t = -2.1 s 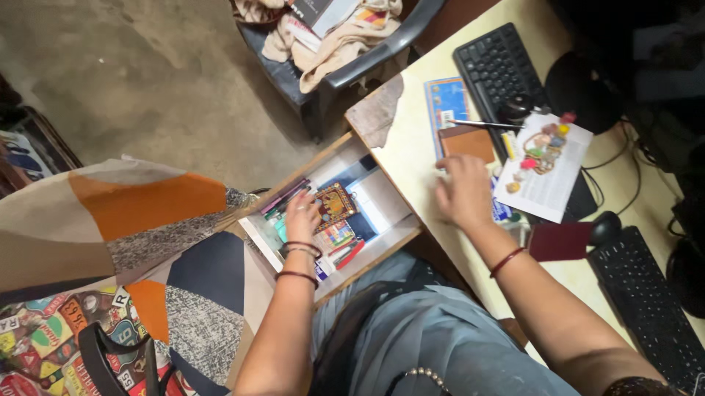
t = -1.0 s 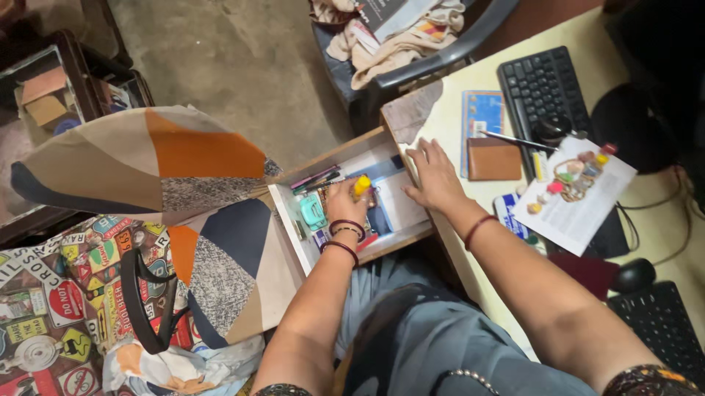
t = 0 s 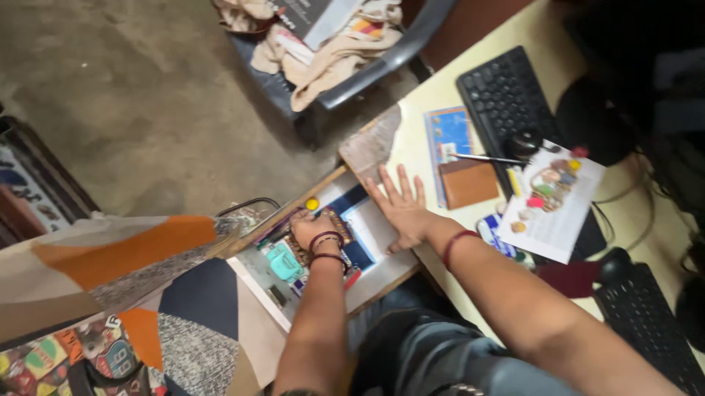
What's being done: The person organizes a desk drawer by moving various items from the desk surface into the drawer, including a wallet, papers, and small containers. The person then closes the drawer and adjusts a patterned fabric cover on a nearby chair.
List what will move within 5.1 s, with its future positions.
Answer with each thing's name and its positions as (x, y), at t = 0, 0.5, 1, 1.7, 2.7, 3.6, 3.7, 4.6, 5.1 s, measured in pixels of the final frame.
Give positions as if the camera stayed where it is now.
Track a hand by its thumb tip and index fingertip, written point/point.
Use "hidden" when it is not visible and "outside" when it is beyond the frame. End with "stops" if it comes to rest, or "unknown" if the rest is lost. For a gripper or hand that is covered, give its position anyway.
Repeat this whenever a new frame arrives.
yellow-capped glue stick: (313, 205) (308, 219) stops
blue and white stationery box: (498, 234) (498, 234) (500, 250) (398, 279) (364, 276) (359, 287) stops
small orange and red crayons: hidden hidden (461, 235) hidden hidden (446, 248) (461, 244) (370, 250) (337, 251)
thin clear pen: hidden hidden (457, 275) (457, 275) (457, 275) (449, 273) (460, 271) (277, 254) hidden
left hand: (325, 210)/(308, 213) (410, 224)/(397, 204) (444, 262)/(436, 229) (404, 287)/(390, 261) (350, 270)/(354, 270) (431, 276)/(433, 268) (439, 284)/(442, 272) (287, 272)/(288, 263) (286, 255)/(282, 248)
right hand: (394, 254)/(369, 178) (410, 224)/(407, 206) (513, 254)/(491, 226) (418, 289)/(412, 264) (414, 259)/(402, 237) (443, 265)/(447, 250) (462, 261)/(460, 252) (365, 264)/(361, 264) (328, 258)/(328, 261)

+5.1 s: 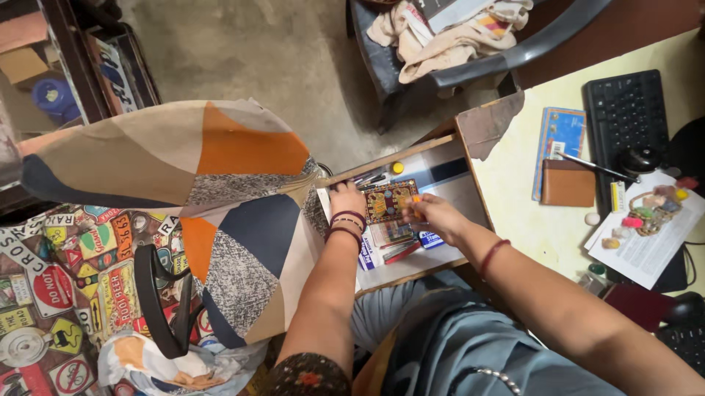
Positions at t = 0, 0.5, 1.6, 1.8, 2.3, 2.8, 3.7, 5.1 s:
small orange and red crayons: (413, 201) (377, 178) (386, 175) stops
printed white paper: (647, 229) (647, 229) (603, 212) (620, 217) outside (424, 174) (431, 187) (468, 195)
flat blue packet: (561, 141) (561, 141) (561, 141) (561, 141) (561, 141) (561, 141) (561, 141) (547, 192)
brown leather wallet: (567, 184) (567, 184) (567, 184) (567, 184) (567, 184) (567, 184) (567, 184) (580, 202)
left hand: (356, 196)/(352, 190) (369, 205)/(376, 177) (466, 248)/(492, 216) (468, 243)/(490, 215) (523, 236)/(513, 174) (389, 184)/(374, 177) (430, 199)/(404, 184) (504, 210)/(492, 207)
right hand: (410, 201)/(407, 205) (399, 197)/(391, 188) (577, 235)/(620, 232) (620, 235)/(627, 232) outside (511, 208)/(515, 173) (493, 252)/(473, 201) (579, 213)/(576, 209)

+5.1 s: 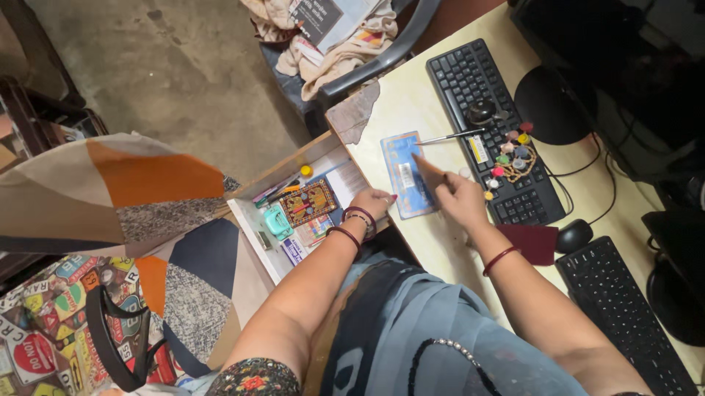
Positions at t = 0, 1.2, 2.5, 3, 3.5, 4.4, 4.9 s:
flat blue packet: (407, 175) (326, 204) (332, 189) stops
brown leather wallet: (431, 176) (377, 167) (329, 195) hidden hidden hidden hidden
black and silver paintbrush: (451, 136) (451, 136) (451, 136) (432, 144) (372, 149) (313, 190) (302, 183)
long strip of paint pots: (499, 169) (499, 169) (499, 169) (499, 169) (499, 169) (499, 169) (453, 193)
left hand: (394, 199)/(387, 199) (316, 209)/(315, 196) (323, 202)/(321, 198) (356, 174)/(352, 171) (355, 169)/(354, 159) (313, 192)/(308, 177) (378, 215)/(383, 203)
right hand: (441, 186)/(443, 182) (396, 167)/(389, 166) (378, 171)/(378, 163) (439, 160)/(425, 152) (372, 164)/(363, 151) (410, 211)/(414, 198) (445, 212)/(462, 205)

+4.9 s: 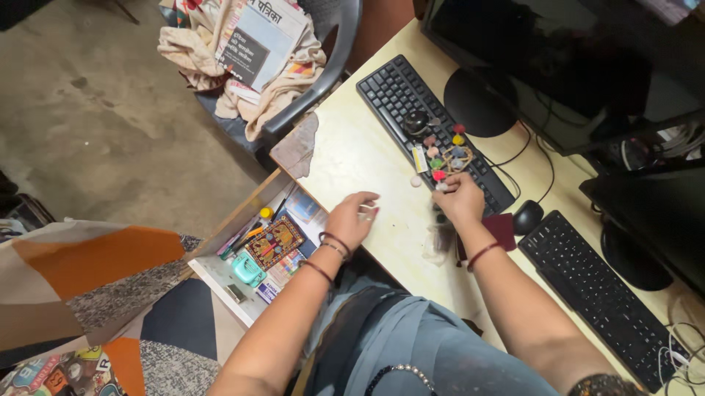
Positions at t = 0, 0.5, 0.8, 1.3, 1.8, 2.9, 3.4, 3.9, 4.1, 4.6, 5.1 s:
long strip of paint pots: (438, 173) (439, 167) (443, 172) (402, 185) (324, 217) (313, 247) (317, 258) (309, 251) (302, 247) (301, 251) (322, 244)
short strip of paint pots: (458, 140) (458, 140) (458, 140) (480, 126) (375, 193) (346, 276) (356, 275) (350, 268) (348, 265) (341, 257) (357, 267)
wooden bead bracelet: (457, 160) (455, 171) (443, 181) (422, 198) hidden hidden hidden hidden (319, 256) hidden hidden
left hand: (374, 210)/(375, 198) (435, 178)/(436, 170) (437, 177)/(441, 172) (399, 178)/(401, 192) (333, 207)/(335, 201) (321, 225)/(340, 221) (325, 232)/(336, 234) (313, 230)/(315, 216) (307, 225)/(308, 209) (293, 226)/(309, 212) (324, 213)/(335, 201)
right hand: (435, 193)/(450, 182) (439, 201)/(444, 194) (458, 151)/(452, 167) (455, 139)/(475, 133) (384, 202)/(383, 191) (350, 232)/(344, 209) (337, 248)/(330, 238) (342, 249)/(341, 238) (341, 267)/(343, 257) (358, 246)/(351, 219) (348, 246)/(332, 234)

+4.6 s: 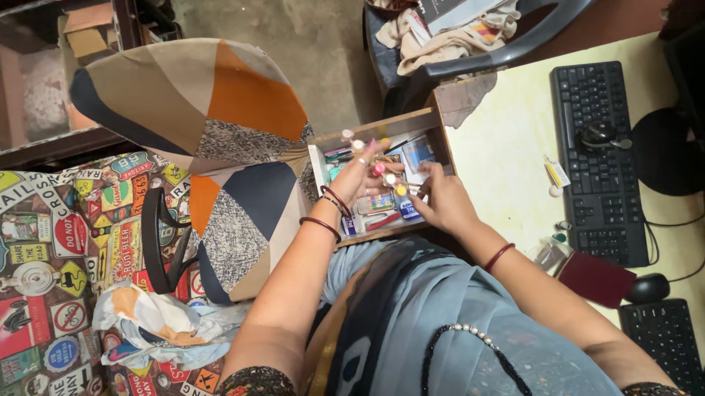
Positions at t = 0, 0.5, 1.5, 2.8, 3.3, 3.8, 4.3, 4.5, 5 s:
long strip of paint pots: (370, 162) (394, 165) (385, 156) hidden hidden hidden hidden hidden hidden
short strip of paint pots: (400, 189) (411, 204) hidden hidden hidden hidden hidden hidden hidden
small yellow and white tube: (556, 173) (556, 173) (556, 173) (556, 173) (561, 170) (532, 189) (491, 205) (481, 196) (424, 170)
small white paint pot: (555, 190) (555, 190) (555, 190) (555, 190) hidden hidden hidden hidden (450, 190)
left hand: (370, 143)/(389, 142) (402, 150)/(416, 148) (393, 146)/(399, 151) (443, 201)/(447, 209) (447, 198)/(443, 202) (457, 174)/(454, 164) (476, 201)/(483, 177) (471, 202)/(479, 192) (424, 176)/(435, 178)
right hand: (413, 197)/(422, 170) (406, 190)/(400, 170) (437, 231)/(437, 225) (455, 214)/(453, 191) (535, 198)/(569, 172) (533, 196)/(532, 183) (495, 210)/(495, 201) (478, 207)/(482, 197) (459, 191)/(455, 180)

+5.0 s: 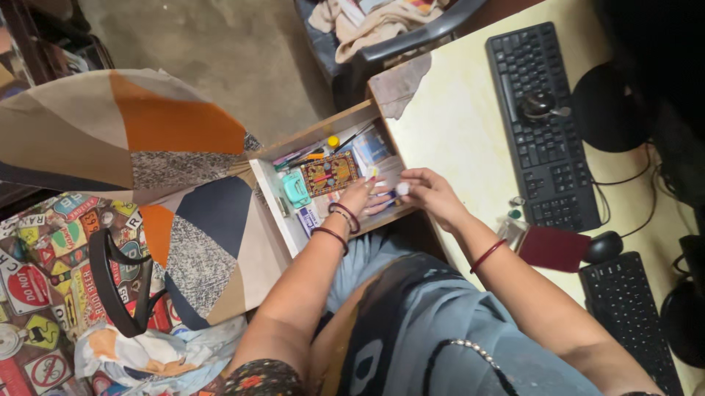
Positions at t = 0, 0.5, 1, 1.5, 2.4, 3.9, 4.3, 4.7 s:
small white paint pot: (402, 189) (378, 190) hidden hidden hidden hidden hidden hidden
small clear plastic container: (511, 231) (511, 231) (511, 231) (501, 212) (394, 166) hidden hidden hidden
green paint pots: (514, 208) (514, 208) (514, 208) (514, 208) (512, 196) (360, 177) (363, 168) (369, 163)
maroon pocket diary: (553, 249) (553, 249) (553, 249) (553, 249) (553, 249) (553, 249) (553, 249) (505, 240)
left hand: (373, 177)/(384, 177) (377, 178)/(380, 179) (385, 191)/(385, 188) (410, 171)/(411, 166) (394, 170)/(389, 161) (354, 176)/(355, 168) (363, 165)/(365, 161) (422, 188)/(426, 184)
right hand: (410, 187)/(403, 177) (427, 203)/(419, 162) (428, 204)/(413, 167) (482, 218)/(503, 199) (497, 201)/(512, 185) (382, 181)/(384, 165) (465, 222)/(467, 203) (510, 258)/(508, 219)

